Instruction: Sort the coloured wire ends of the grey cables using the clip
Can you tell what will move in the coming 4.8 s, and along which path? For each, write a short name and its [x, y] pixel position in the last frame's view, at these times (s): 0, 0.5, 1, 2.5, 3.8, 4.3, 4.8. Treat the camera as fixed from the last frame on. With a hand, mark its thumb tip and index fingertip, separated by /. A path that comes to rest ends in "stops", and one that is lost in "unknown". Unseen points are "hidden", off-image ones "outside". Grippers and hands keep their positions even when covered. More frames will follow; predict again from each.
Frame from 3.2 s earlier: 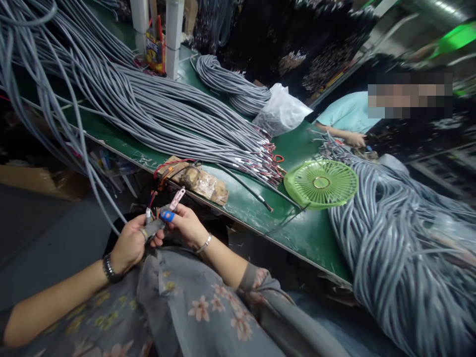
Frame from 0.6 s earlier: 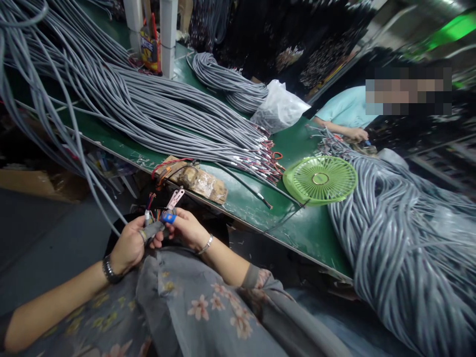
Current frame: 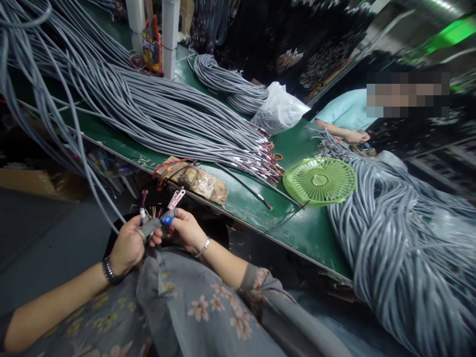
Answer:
right hand: [158, 218]/[167, 222] [154, 216]/[164, 218] [156, 216]/[164, 218] [183, 186]/[173, 202] [183, 185]/[173, 199] [179, 183]/[170, 193] [179, 186]/[170, 195]

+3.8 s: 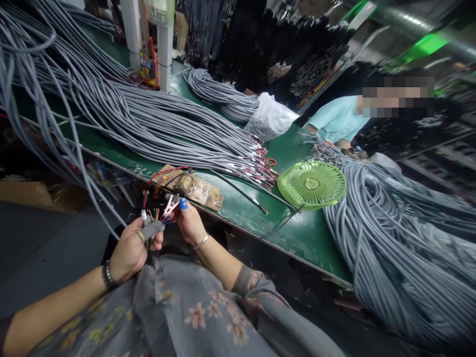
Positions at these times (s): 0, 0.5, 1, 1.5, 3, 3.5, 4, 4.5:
left hand: [164, 226]/[158, 226] [164, 225]/[158, 226] [158, 230]/[153, 229] [162, 226]/[156, 226] [158, 229]/[149, 230] [163, 225]/[155, 226] stops

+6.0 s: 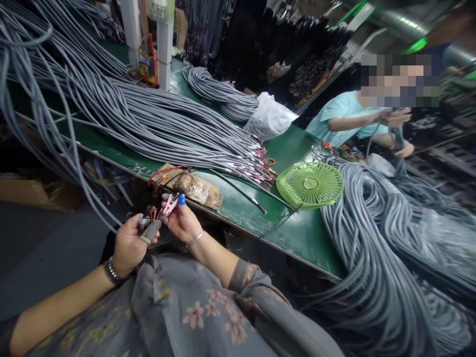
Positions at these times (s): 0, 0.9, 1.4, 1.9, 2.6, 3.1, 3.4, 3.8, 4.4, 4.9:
grey cable with coloured wire ends: [88, 184] [84, 198] [81, 181] [87, 189] [85, 199] [89, 195] stops
left hand: [160, 226]/[152, 224] [161, 230]/[159, 238] [171, 241]/[165, 240] [161, 239]/[159, 244] [167, 247]/[158, 249] [158, 239]/[157, 245] [157, 240]/[156, 243] [168, 246]/[162, 248] [161, 237]/[159, 245] [163, 237]/[160, 246]
right hand: [177, 189]/[165, 200] [161, 232]/[166, 238] [158, 246]/[163, 241] [167, 241]/[162, 233] [161, 240]/[164, 238] [162, 232]/[169, 232] [160, 229]/[162, 229] [156, 233]/[163, 233] [166, 220]/[167, 223] [155, 226]/[164, 229]

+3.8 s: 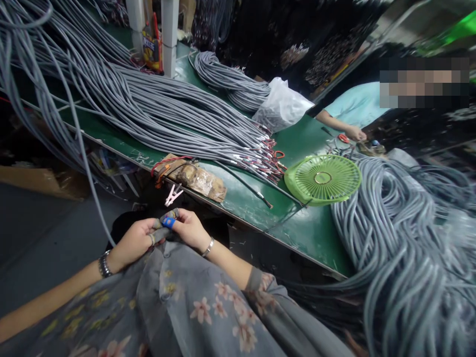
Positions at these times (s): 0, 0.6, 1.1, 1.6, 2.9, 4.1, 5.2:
grey cable with coloured wire ends: [91, 184] [92, 183] [91, 183] [92, 182] [92, 181] [91, 179] [94, 175]
left hand: [170, 236]/[164, 237] [163, 227]/[161, 235] [165, 227]/[162, 235] [163, 228]/[162, 236] [161, 224]/[157, 230] [158, 220]/[152, 225] [169, 221]/[159, 228]
right hand: [157, 223]/[165, 223] [167, 210]/[169, 214] [157, 216]/[166, 219] [165, 208]/[169, 216] [158, 216]/[168, 218] [170, 200]/[170, 210] [181, 178]/[167, 194]

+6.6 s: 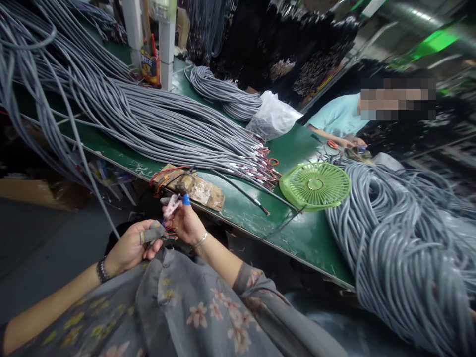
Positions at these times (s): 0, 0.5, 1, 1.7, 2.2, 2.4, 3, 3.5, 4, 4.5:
left hand: [167, 232]/[157, 241] [167, 228]/[157, 234] [167, 229]/[160, 233] [164, 232]/[158, 237] [167, 230]/[158, 231] [167, 230]/[159, 230] [167, 231]/[159, 233] [163, 230]/[156, 230] [166, 229]/[159, 232] [163, 237]/[157, 246]
right hand: [179, 189]/[165, 205] [173, 196]/[167, 205] [180, 195]/[171, 209] [176, 191]/[167, 203] [173, 197]/[169, 208] [172, 197]/[168, 208] [176, 193]/[168, 205] [174, 193]/[168, 203] [174, 194]/[169, 202] [167, 225]/[166, 226]

